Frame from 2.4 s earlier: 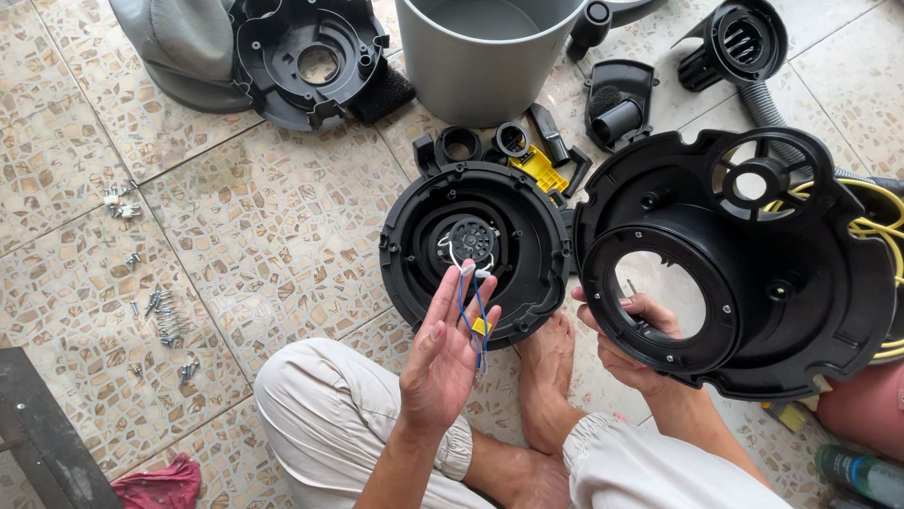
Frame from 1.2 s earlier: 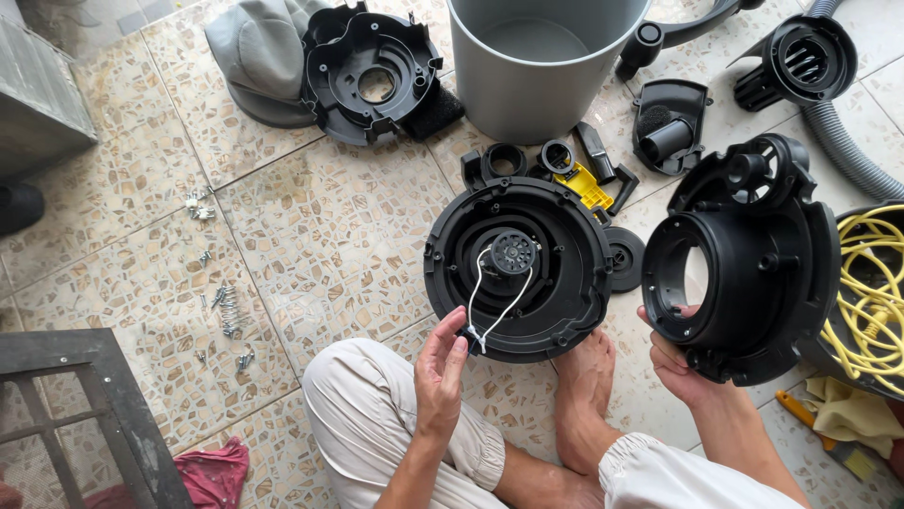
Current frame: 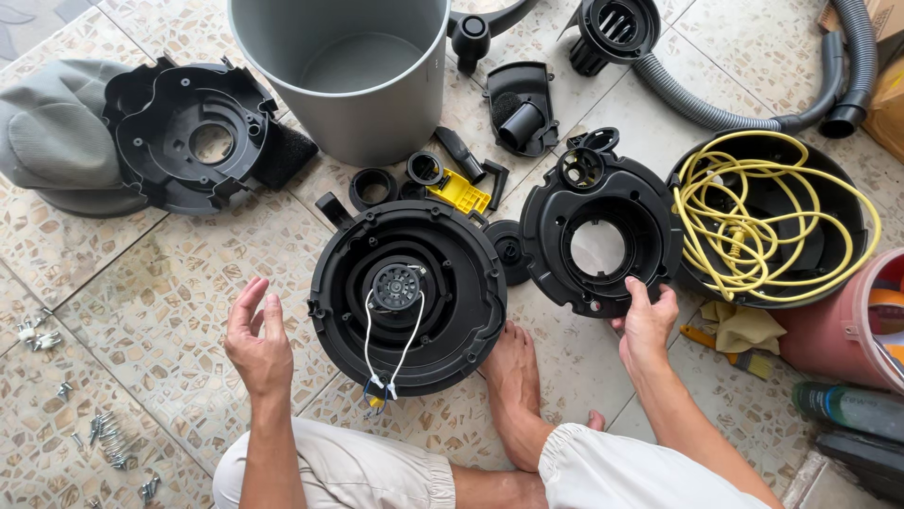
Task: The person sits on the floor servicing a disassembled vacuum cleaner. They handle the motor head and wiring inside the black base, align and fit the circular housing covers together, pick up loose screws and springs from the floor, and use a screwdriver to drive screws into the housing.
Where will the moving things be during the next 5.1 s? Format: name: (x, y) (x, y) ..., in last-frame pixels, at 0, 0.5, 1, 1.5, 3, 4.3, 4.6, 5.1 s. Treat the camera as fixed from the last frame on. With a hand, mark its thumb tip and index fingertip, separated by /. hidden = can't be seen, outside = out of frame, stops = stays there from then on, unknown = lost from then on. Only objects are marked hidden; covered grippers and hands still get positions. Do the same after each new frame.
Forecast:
black housing cover with deep central well: (599, 233) (593, 236) (582, 236) (579, 236) (569, 280) stops
black round cover plate with tube port: (191, 134) (191, 134) (191, 134) (197, 133) (456, 308) (518, 319) (446, 325) (405, 309)
left hand: (272, 297)/(266, 280) (286, 297)/(280, 280) (293, 251)/(269, 231) (256, 172)/(241, 145) (403, 376)/(390, 345) (386, 397)/(377, 336) (358, 372)/(324, 322) (321, 371)/(336, 344)
right hand: (630, 271)/(652, 269) (625, 266)/(650, 260) (616, 264)/(639, 259) (612, 260)/(631, 258) (551, 276)/(539, 244) (597, 243)/(567, 224) (524, 230)/(493, 206) (476, 195)/(434, 188)

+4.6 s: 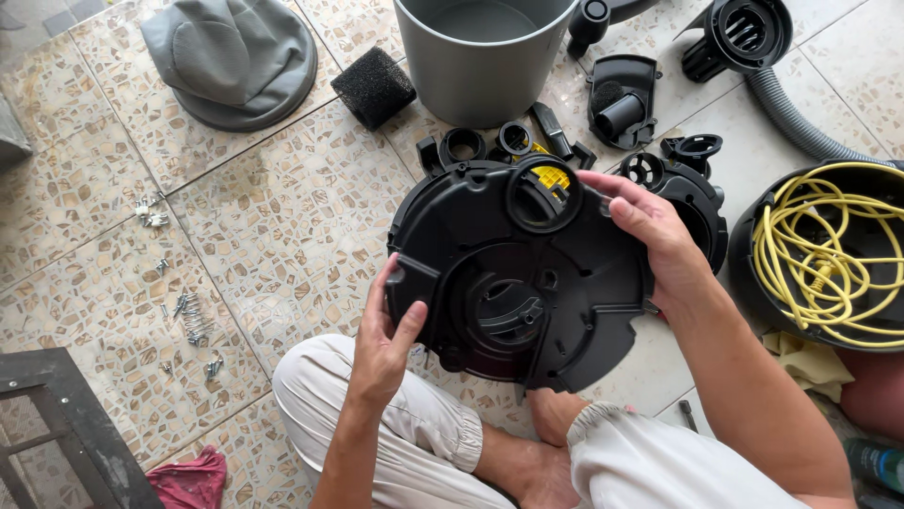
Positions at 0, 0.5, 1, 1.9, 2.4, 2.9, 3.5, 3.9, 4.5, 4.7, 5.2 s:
black housing cover with deep central well: (692, 209) (692, 209) (692, 209) (692, 209) (692, 209) (692, 209) (665, 227) (669, 224) (650, 207) (635, 211) (648, 203)
black round cover plate with tube port: (520, 276) (483, 254) (480, 234) (472, 233) (471, 232) (366, 197) (309, 213) stops
left hand: (422, 305)/(397, 256) (386, 298)/(399, 281) (409, 256)/(425, 257) (402, 255)/(418, 256) (401, 257)/(416, 258) (291, 253)/(319, 243) (268, 241)/(294, 242) (284, 255)/(298, 252) (307, 256)/(281, 247) (324, 251)/(316, 238) (362, 256)/(361, 248)
right hand: (615, 204)/(583, 180) (576, 160)/(531, 151) (551, 192)/(547, 178) (530, 192)/(532, 176) (531, 194)/(531, 178) (613, 205)/(619, 186) (594, 290)/(623, 258) (603, 297)/(631, 264) (601, 307)/(633, 267) (593, 315)/(620, 274) (603, 309)/(633, 266)

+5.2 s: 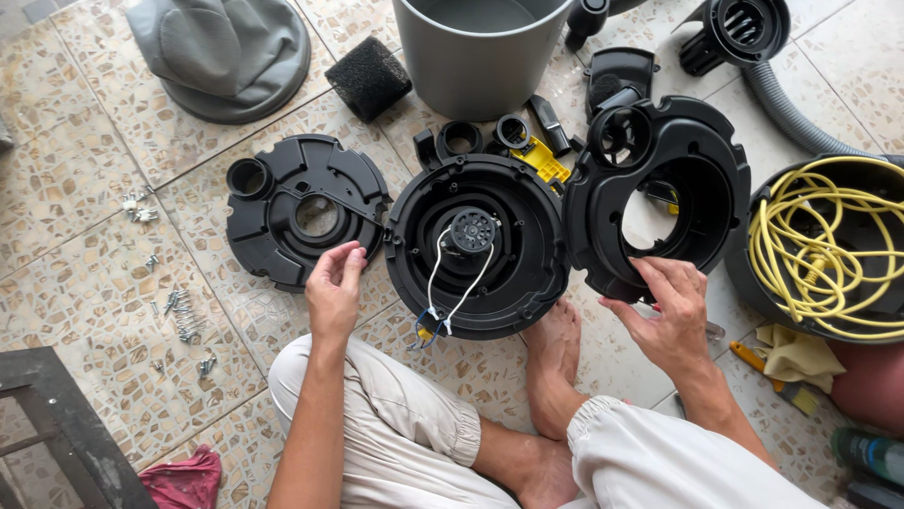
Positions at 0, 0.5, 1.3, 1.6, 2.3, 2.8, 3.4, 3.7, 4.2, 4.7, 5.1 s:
black housing cover with deep central well: (657, 197) (615, 191) (487, 223) (581, 235) (514, 289) (506, 303) (492, 345) (504, 303) (498, 269) (487, 256) (486, 245)
blue and white motor wires with yellow capacitor: (435, 321) (435, 321) (435, 321) (435, 321) (478, 272) (464, 289) (469, 317) (472, 299) (473, 293) (473, 283) (486, 279)
left hand: (357, 251)/(356, 243) (388, 255)/(373, 236) (423, 303)/(434, 278) (502, 360)/(474, 315) (437, 349)/(416, 321) (441, 338)/(438, 321) (440, 314)/(473, 282) (448, 289)/(484, 260) (368, 322)/(391, 271) (474, 312)/(446, 265) (491, 312)/(475, 273)
right hand: (601, 304)/(631, 260) (599, 308)/(607, 261) (588, 275)/(583, 225) (684, 237)/(656, 218) (626, 264)/(616, 254) (617, 274)/(610, 261) (607, 294)/(599, 285) (620, 269)/(613, 257) (599, 236)/(592, 230) (574, 219)/(567, 215) (567, 205)/(559, 203)

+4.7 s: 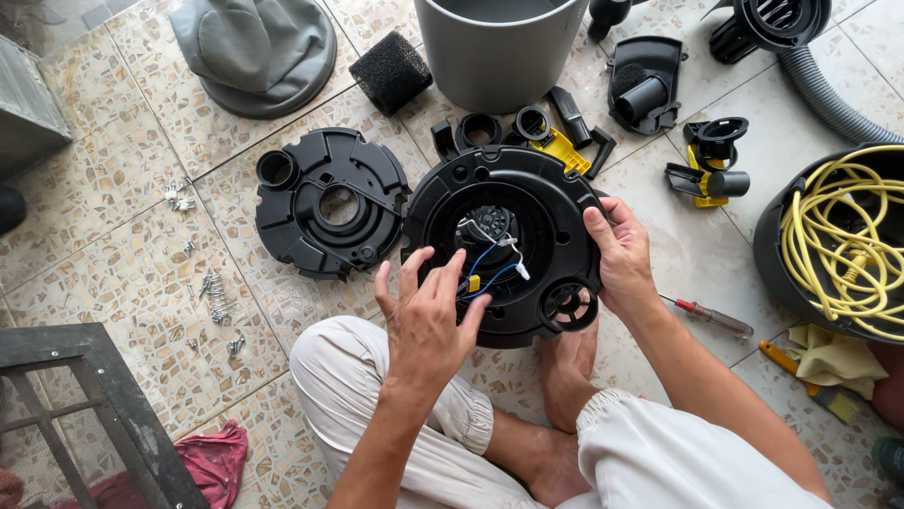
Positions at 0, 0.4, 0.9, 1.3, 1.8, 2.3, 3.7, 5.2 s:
blue and white motor wires with yellow capacitor: (487, 271) (501, 266) (440, 291) stops
left hand: (487, 300)/(460, 253) (503, 300)/(488, 261) (411, 233)/(402, 217) (427, 232)/(403, 202) (430, 237)/(407, 205) (430, 239)/(406, 207) (440, 248)/(412, 213) (502, 249)/(489, 193)
right hand: (592, 210)/(585, 207) (585, 197)/(577, 194) (569, 182)/(559, 184) (570, 184)/(560, 187) (573, 190)/(565, 191) (573, 190)/(565, 189) (569, 180)/(563, 177) (574, 190)/(565, 190)

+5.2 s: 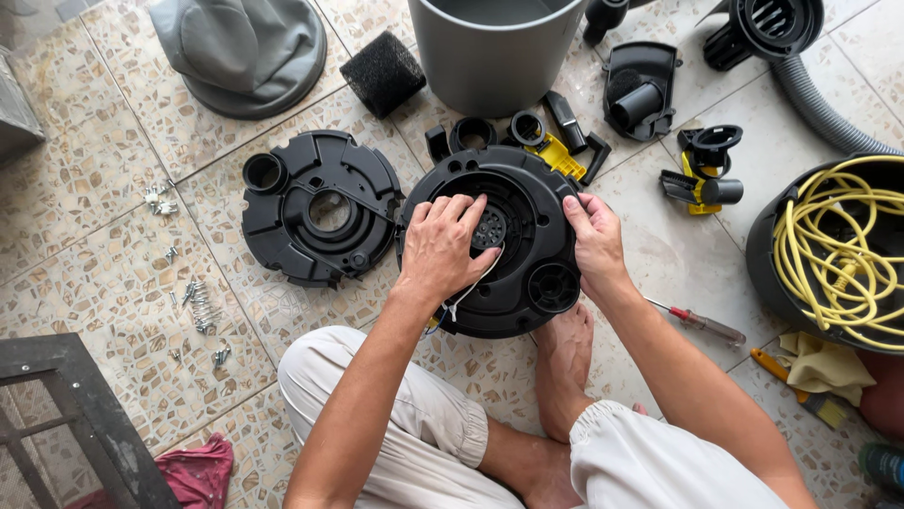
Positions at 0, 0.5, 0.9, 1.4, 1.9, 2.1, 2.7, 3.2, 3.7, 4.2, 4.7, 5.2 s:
left hand: (497, 256)/(484, 199) (486, 251)/(475, 208) (484, 253)/(472, 209) (484, 253)/(474, 208) (484, 256)/(473, 213) (487, 255)/(475, 208) (420, 214)/(418, 187) (429, 208)/(423, 180) (471, 229)/(453, 193) (493, 251)/(481, 211) stops
right hand: (569, 196)/(560, 196) (565, 204)/(556, 203) (562, 204)/(554, 202) (563, 207)/(554, 204) (562, 208)/(555, 205) (565, 207)/(555, 204) (567, 208)/(557, 207) (572, 215)/(561, 213) (536, 230)/(556, 219) (539, 221)/(556, 213) (541, 223)/(553, 205) (552, 208)/(529, 210)

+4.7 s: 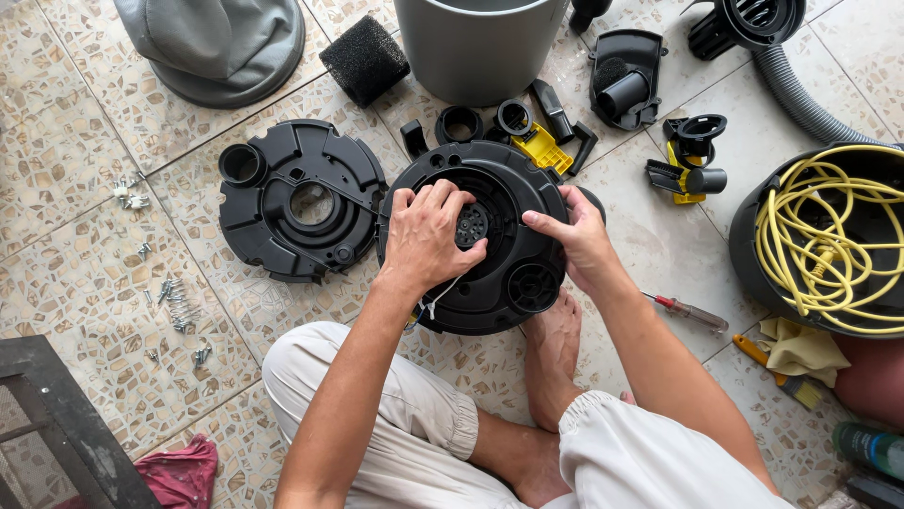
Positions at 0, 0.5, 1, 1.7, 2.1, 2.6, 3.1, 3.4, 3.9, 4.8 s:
left hand: (482, 244)/(468, 204) (484, 244)/(473, 203) (481, 247)/(470, 200) (481, 247)/(474, 205) (477, 248)/(472, 211) (477, 247)/(468, 216) (486, 252)/(478, 205) (478, 234)/(469, 192) (422, 222)/(406, 189) (412, 228)/(380, 206)
right hand: (529, 214)/(541, 196) (540, 199)/(517, 201) (536, 200)/(514, 210) (531, 197)/(511, 206) (529, 197)/(511, 205) (527, 198)/(514, 201) (509, 215)/(539, 172) (506, 225)/(539, 171) (515, 211)/(536, 169) (552, 258)/(566, 216)

